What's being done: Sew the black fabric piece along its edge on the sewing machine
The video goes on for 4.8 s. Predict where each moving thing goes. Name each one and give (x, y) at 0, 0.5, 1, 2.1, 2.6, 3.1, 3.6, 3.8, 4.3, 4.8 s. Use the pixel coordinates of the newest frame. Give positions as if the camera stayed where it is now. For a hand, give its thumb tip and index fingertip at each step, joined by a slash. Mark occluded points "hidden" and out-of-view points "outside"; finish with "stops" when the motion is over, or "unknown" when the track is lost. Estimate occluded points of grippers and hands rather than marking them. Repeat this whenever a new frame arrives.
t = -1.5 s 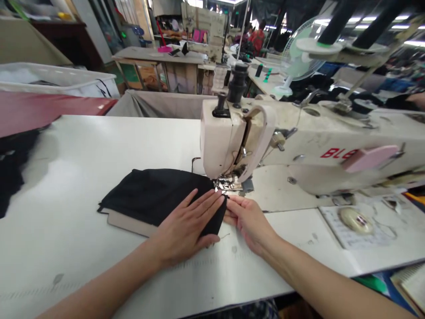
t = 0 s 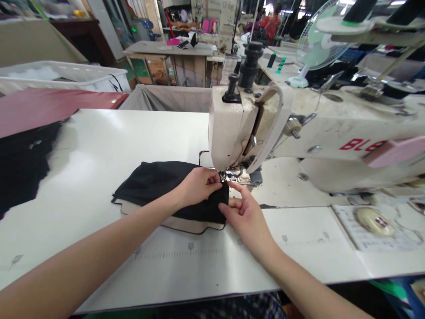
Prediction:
black fabric piece with beige lining: (170, 188) (168, 188) (169, 188) (168, 188) (166, 196) (167, 181) (168, 178) stops
left hand: (220, 186)/(218, 189) (215, 184)/(218, 184) (216, 183)/(217, 182) (217, 209)/(223, 203) (218, 216)/(226, 203) (217, 198)/(223, 188) (219, 189)/(225, 189) (221, 188)/(224, 190) stops
right hand: (222, 203)/(225, 187) (223, 207)/(221, 184) (222, 206)/(222, 184) (237, 228)/(231, 222) (228, 241)/(220, 218) (233, 214)/(221, 202) (231, 211)/(223, 193) (233, 210)/(223, 193) (235, 208)/(223, 195) (238, 202)/(225, 189)

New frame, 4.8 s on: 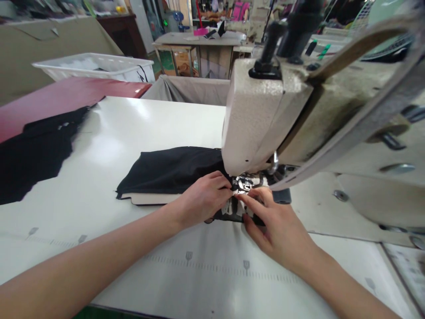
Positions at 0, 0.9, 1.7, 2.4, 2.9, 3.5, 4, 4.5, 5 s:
black fabric piece with beige lining: (174, 174) (173, 173) (174, 171) (174, 171) (175, 167) (175, 166) (179, 165) (157, 163) (141, 234)
left hand: (234, 196)/(232, 197) (232, 194)/(231, 198) (234, 192)/(234, 194) (229, 191)/(231, 190) (228, 184)/(231, 187) (226, 183)/(231, 186) (217, 170)/(226, 170) (194, 189)/(192, 184) (176, 249)/(213, 249)
right hand: (250, 216)/(236, 197) (256, 213)/(236, 196) (259, 210)/(239, 195) (255, 208)/(237, 191) (258, 209)/(242, 197) (258, 211)/(241, 198) (255, 212)/(242, 203) (250, 211)/(240, 202) (180, 265)/(200, 216)

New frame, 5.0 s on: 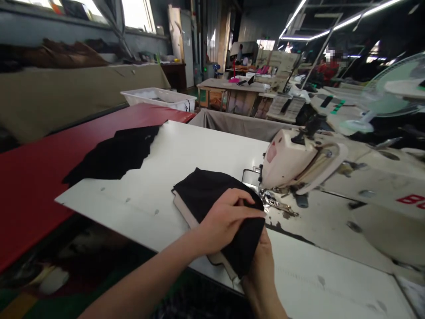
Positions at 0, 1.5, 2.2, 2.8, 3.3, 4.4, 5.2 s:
black fabric piece with beige lining: (218, 206) (232, 198) (227, 219) (231, 227) (237, 229) (224, 214) (228, 202)
left hand: (246, 211)/(265, 214) (207, 187)/(213, 188) (211, 206)/(214, 210) (214, 215)/(218, 230) (216, 220)/(216, 226) (254, 200)/(253, 202) unknown
right hand: (242, 225)/(243, 209) (258, 205)/(253, 205) (247, 218)/(244, 212) (247, 224)/(242, 222) (251, 226)/(248, 234) (260, 241)/(252, 224) (261, 238)/(256, 214)

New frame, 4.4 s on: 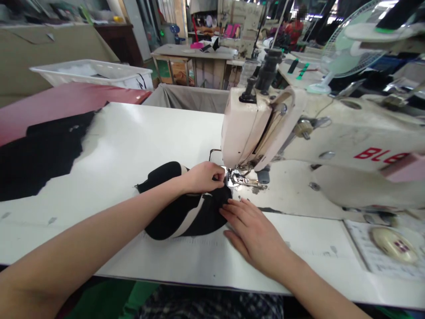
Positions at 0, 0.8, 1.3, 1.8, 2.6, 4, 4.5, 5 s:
black fabric piece with beige lining: (186, 207) (190, 193) (193, 181) (194, 166) (113, 185) (195, 199) (191, 203) (174, 196)
right hand: (227, 228)/(219, 211) (228, 224)/(223, 198) (231, 212)/(222, 190) (231, 213)/(222, 190) (185, 220)/(197, 185) (200, 212)/(190, 208) (200, 211)/(201, 216) (207, 209)/(203, 204)

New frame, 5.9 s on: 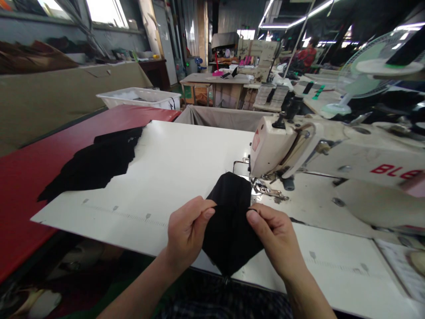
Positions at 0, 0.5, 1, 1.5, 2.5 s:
black fabric piece with beige lining: (230, 222) (233, 225) (232, 228) (230, 225) (194, 229)
left hand: (209, 207)/(216, 214) (210, 209)/(217, 221) (217, 214)/(215, 228) (216, 214)/(222, 223) (223, 190)/(217, 195)
right hand: (247, 211)/(251, 230) (234, 236)/(246, 240) (238, 229)/(248, 232) (240, 225)/(239, 226) (233, 224)/(230, 220)

